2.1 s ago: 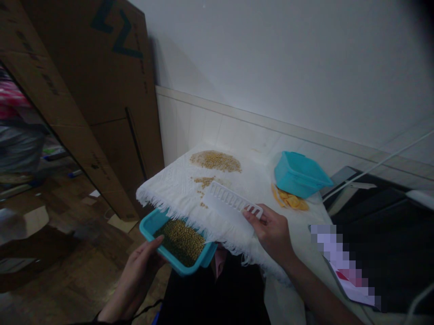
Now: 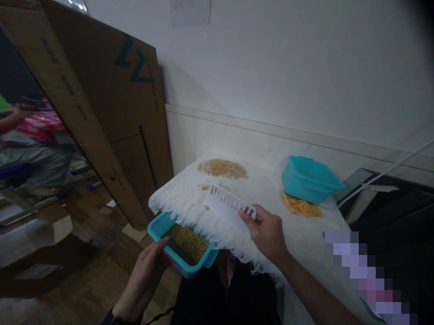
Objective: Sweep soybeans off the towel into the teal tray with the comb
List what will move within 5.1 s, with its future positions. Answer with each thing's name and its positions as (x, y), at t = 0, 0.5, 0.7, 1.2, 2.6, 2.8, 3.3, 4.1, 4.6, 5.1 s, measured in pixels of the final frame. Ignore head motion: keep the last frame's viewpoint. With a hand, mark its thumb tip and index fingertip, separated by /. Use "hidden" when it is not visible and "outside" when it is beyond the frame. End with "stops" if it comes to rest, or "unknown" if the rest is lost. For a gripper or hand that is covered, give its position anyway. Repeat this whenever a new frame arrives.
white plastic comb: (229, 206) (234, 202) (228, 198) (222, 201) (228, 195) (227, 196) (221, 196) (218, 197) (212, 201) (194, 211)
right hand: (240, 210)/(241, 219) (245, 205)/(245, 210) (239, 202)/(240, 208) (232, 205)/(230, 211) (238, 201)/(235, 205) (238, 202)/(234, 205) (232, 202)/(229, 204) (228, 203)/(225, 207) (224, 209)/(220, 212) (209, 216)/(204, 219)

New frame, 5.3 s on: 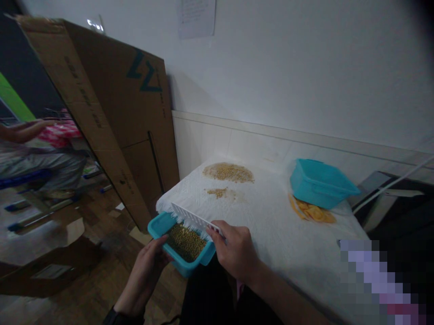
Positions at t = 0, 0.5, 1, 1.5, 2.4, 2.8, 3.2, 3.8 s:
white plastic comb: (196, 222) (232, 201) (235, 201) (257, 189) (237, 182) (231, 185) (226, 184) (218, 189)
right hand: (210, 228)/(205, 231) (241, 202)/(243, 206) (244, 200)/(248, 202) (266, 186)/(268, 187) (247, 184)/(248, 186) (242, 187)/(240, 186) (235, 185)/(234, 184) (228, 193)/(223, 191)

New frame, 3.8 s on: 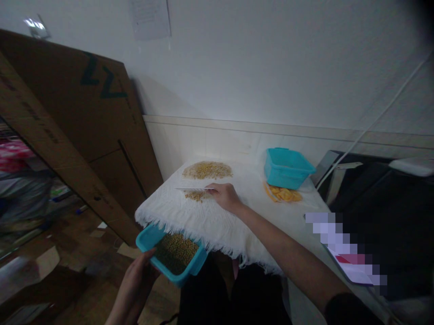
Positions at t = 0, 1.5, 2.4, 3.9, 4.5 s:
white plastic comb: (197, 190) (206, 189) (191, 189) (188, 192) (188, 194)
small cluster of soybeans: (195, 196) hidden (195, 198) (192, 203) (192, 206)
right hand: (208, 192)/(202, 190) (212, 187)/(216, 186) (202, 190)/(200, 191) (199, 194)/(198, 193) (198, 194)/(197, 194)

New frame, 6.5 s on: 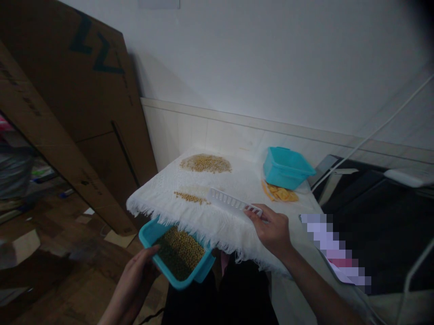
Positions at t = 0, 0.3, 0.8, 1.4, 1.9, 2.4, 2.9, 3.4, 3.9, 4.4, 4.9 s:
white plastic comb: (234, 204) (231, 206) (222, 206) (214, 216) (226, 209) (217, 217) (229, 203) (226, 205) (214, 219) (223, 204) (217, 205)
right hand: (248, 210)/(245, 211) (245, 211)/(242, 212) (236, 208)/(233, 210) (230, 217)/(227, 221) (239, 210)/(236, 213) (235, 215)/(232, 219) (243, 207)/(240, 209) (238, 208)/(236, 210) (229, 221)/(226, 225) (236, 206)/(233, 209) (230, 207)/(229, 210)

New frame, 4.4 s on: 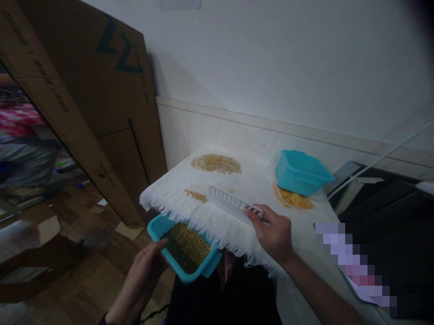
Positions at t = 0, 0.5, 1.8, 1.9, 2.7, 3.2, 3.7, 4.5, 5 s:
white plastic comb: (234, 205) (228, 206) (232, 200) (231, 202) (232, 210) (230, 211) (215, 218) (225, 206) (218, 205)
teal tray containing beans: (185, 247) (182, 246) (179, 243) (179, 243) (180, 244) (180, 244) (179, 244) (179, 244) (177, 241)
left hand: (170, 237)/(171, 242) (168, 236)/(168, 243) (165, 236)/(166, 240) (165, 235)/(166, 241) (166, 236)/(167, 240) (166, 236)/(165, 242) (165, 236)/(164, 243) (164, 236)/(166, 241) (162, 235)/(162, 240)
right hand: (248, 208)/(245, 211) (242, 209)/(240, 212) (246, 205)/(242, 207) (246, 205)/(243, 207) (246, 212)/(243, 215) (246, 215)/(242, 217) (231, 220)/(227, 223) (239, 209)/(236, 211) (232, 208)/(228, 211)

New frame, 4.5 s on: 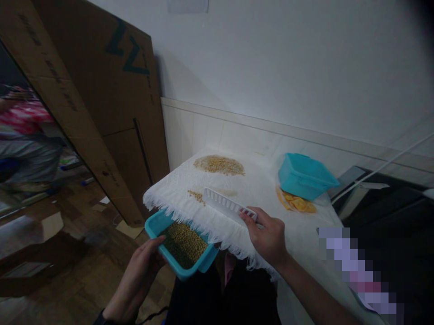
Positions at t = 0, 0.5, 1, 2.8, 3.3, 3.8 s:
white plastic comb: (229, 208) (222, 206) (222, 207) (204, 216) (227, 200) (224, 203)
teal tray containing beans: (182, 244) (179, 242) (177, 241) (174, 238) (174, 238) hidden
left hand: (167, 235)/(169, 241) (165, 234)/(164, 240) (162, 233)/(164, 237) (160, 233)/(161, 235) (160, 233)/(159, 237) unknown
right hand: (243, 211)/(239, 213) (236, 210)/(231, 213) (237, 213)/(233, 216) (221, 218)/(217, 221) (239, 203)/(238, 206) (237, 207)/(234, 210)

